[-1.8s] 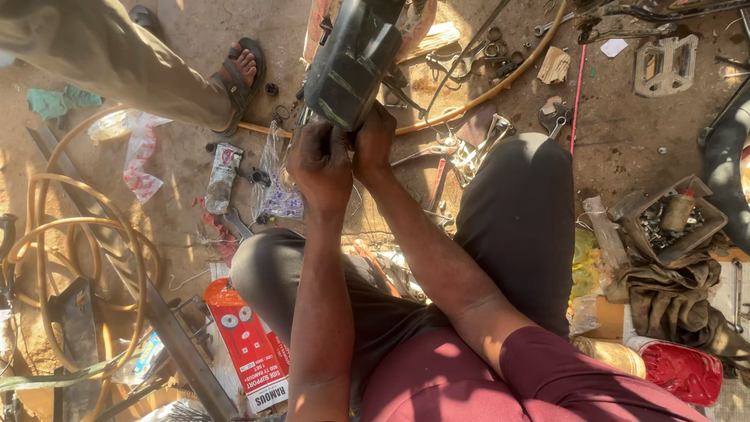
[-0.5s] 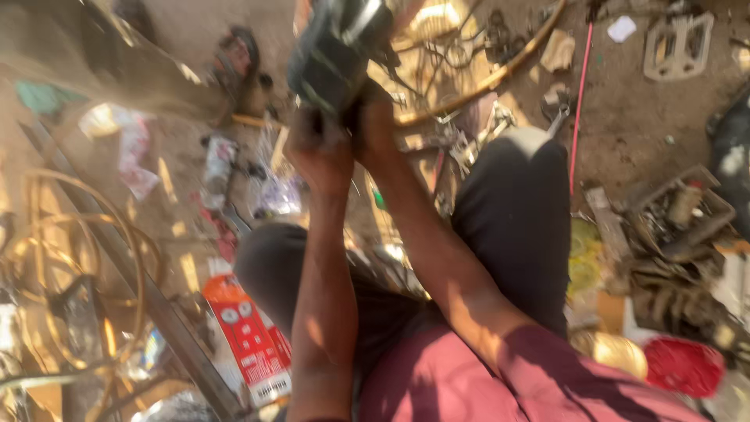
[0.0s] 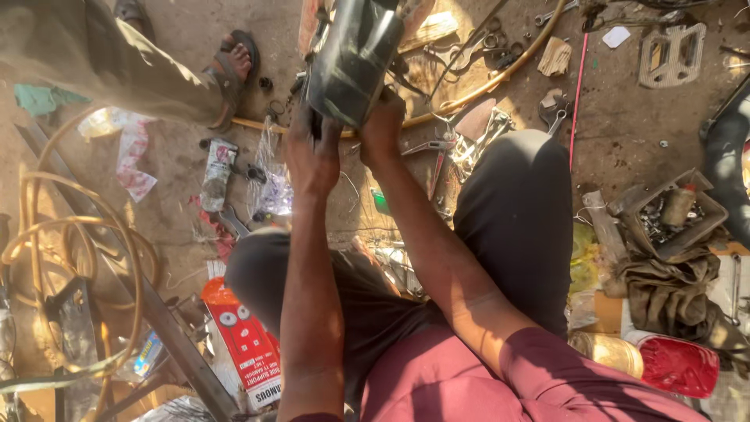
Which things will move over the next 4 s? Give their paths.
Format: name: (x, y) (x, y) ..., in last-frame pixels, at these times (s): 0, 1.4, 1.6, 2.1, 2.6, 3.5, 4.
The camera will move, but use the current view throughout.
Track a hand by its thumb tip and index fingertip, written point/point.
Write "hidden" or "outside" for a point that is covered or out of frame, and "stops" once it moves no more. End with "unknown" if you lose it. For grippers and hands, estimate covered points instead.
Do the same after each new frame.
left hand: (335, 110)/(323, 102) (311, 112)/(317, 110) (311, 114)/(318, 110) (351, 130)/(341, 127) (333, 127)/(332, 117) (329, 120)/(323, 114) (336, 113)/(315, 99)
right hand: (355, 90)/(352, 88) (387, 87)/(368, 73) (377, 86)/(358, 81) (374, 96)/(368, 105) (380, 95)/(372, 86) (357, 107)/(352, 108) (361, 98)/(360, 91)

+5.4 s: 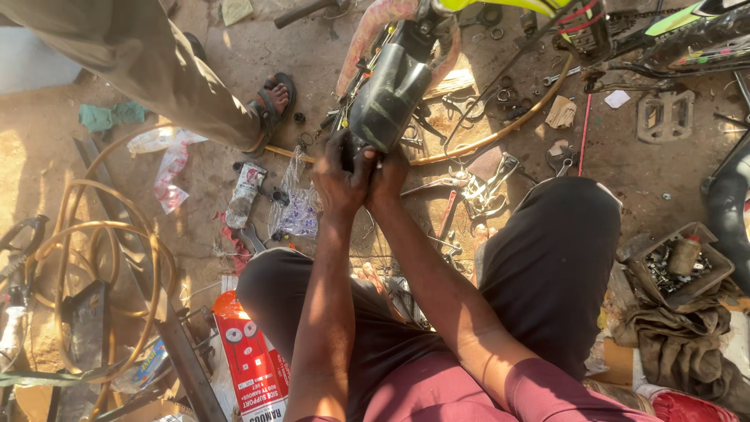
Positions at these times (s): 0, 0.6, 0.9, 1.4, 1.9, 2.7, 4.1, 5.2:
bicycle front end with black mudguard: (389, 94) (374, 93) (371, 95) (363, 90) (377, 101) (380, 106) stops
left hand: (373, 148)/(347, 130) (372, 156)/(366, 152) (361, 145)/(356, 145) (367, 151)/(364, 147) (373, 151)/(367, 153) (367, 151)/(360, 149) (392, 162)/(352, 133) (379, 157)/(391, 165)
right hand: (381, 142)/(376, 140) (380, 131)/(374, 139) (379, 132)/(373, 138) (379, 131)/(368, 138) (384, 136)/(375, 137) (388, 130)/(383, 141) (398, 131)/(378, 124) (398, 126)/(393, 118)

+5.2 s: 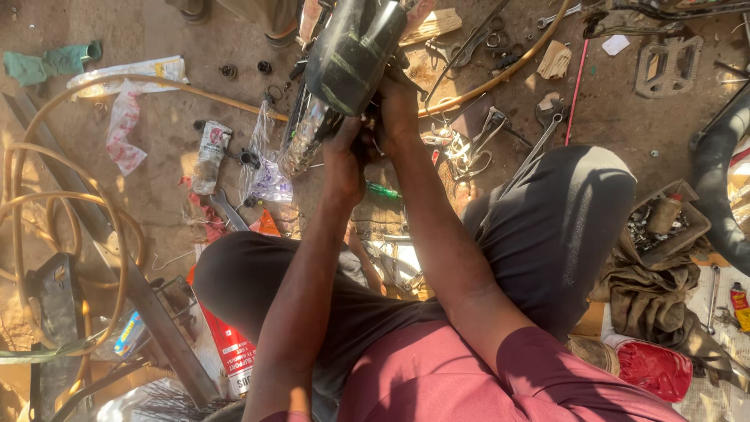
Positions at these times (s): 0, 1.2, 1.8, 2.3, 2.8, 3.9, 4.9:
bicycle front end with black mudguard: (354, 55) (360, 49) (360, 48) (359, 52) (361, 51) (371, 52) (363, 55)
small metal wrench: hidden (370, 120) (370, 148) hidden hidden hidden (372, 127)
left hand: (352, 111)/(366, 120) (336, 111)/(359, 118) (355, 119)/(364, 119) (344, 113)/(366, 122) (349, 120)/(359, 127) (336, 100)/(375, 115) (348, 116)/(364, 122)
right hand: (373, 73)/(367, 64) (365, 87)/(362, 98) (368, 87)/(359, 94) (363, 87)/(357, 92) (368, 87)/(357, 83) (377, 84)/(370, 83) (369, 88)/(362, 84)

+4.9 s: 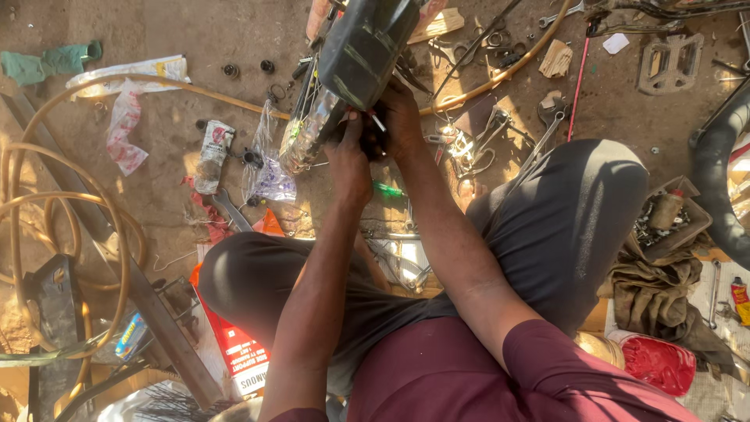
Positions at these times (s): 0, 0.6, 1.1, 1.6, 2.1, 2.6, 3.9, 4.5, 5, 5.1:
left hand: (352, 111)/(368, 117) (358, 115)/(365, 118) (373, 121)/(368, 122) (367, 119)/(367, 122) (361, 116)/(373, 126) (351, 106)/(371, 114) (339, 104)/(375, 109) (342, 113)/(373, 111) (339, 105)/(376, 99) (346, 107)/(377, 99)
right hand: (373, 83)/(366, 79) (374, 85)/(370, 91) (377, 81)/(371, 80) (376, 78)/(372, 80) (376, 79)/(375, 78) (379, 74)/(379, 65) (373, 86)/(371, 79) (368, 99)/(367, 90) (372, 102)/(367, 92) (375, 100)/(368, 89)

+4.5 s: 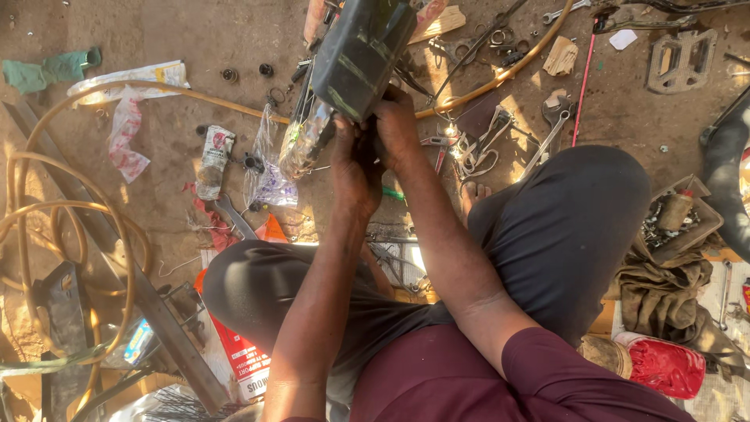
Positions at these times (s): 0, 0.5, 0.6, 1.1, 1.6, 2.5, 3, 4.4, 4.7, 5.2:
small metal wrench: hidden hidden hidden hidden (367, 133) (377, 136) (384, 138) (374, 120) (368, 121) (358, 124)
left hand: (335, 119)/(367, 116) (331, 112)/(369, 103) (338, 113)/(370, 104) (391, 131)/(374, 118) (351, 121)/(364, 113) (342, 118)/(362, 126) (377, 131)/(368, 112) (352, 116)/(372, 134) (353, 123)/(372, 140) (356, 124)/(368, 133)
right hand: (361, 104)/(360, 95) (365, 107)/(360, 97) (368, 105)/(361, 94) (383, 99)/(371, 100) (369, 102)/(360, 100) (366, 98)/(363, 95) (375, 100)/(367, 92) (370, 85)/(367, 91) (365, 84)/(365, 96) (361, 86)/(364, 101)

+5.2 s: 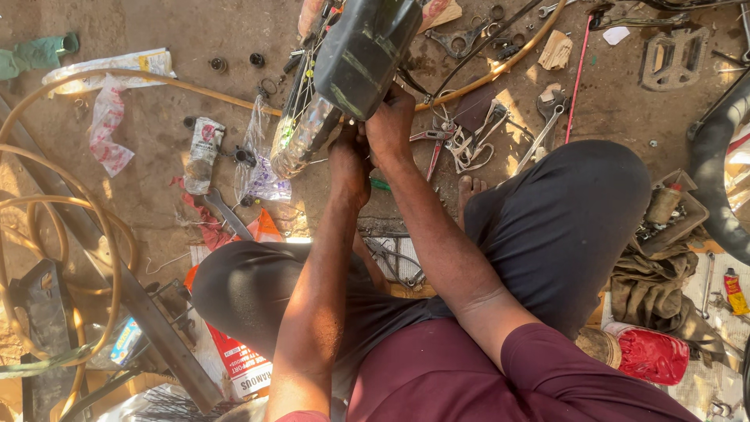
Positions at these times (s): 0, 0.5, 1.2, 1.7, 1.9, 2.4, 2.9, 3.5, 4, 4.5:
bicycle front end with black mudguard: (366, 56) (366, 58) (360, 63) (366, 58) (357, 56) (350, 52) (364, 47) (368, 44) stops
left hand: (351, 122)/(364, 132) (349, 119)/(365, 126) (338, 114)/(377, 110) (334, 100)/(363, 87) (333, 103)/(361, 90) (332, 104)/(352, 93) (328, 117)/(359, 105) (327, 106)/(363, 100) (329, 106)/(365, 115) (326, 106)/(366, 112)
right hand: (356, 84)/(359, 99) (356, 83)/(360, 94) (366, 81)/(361, 81) (366, 87)/(363, 82) (365, 93)/(362, 83) (355, 88)/(356, 84) (365, 90)/(362, 74) (360, 87)/(362, 81) stops

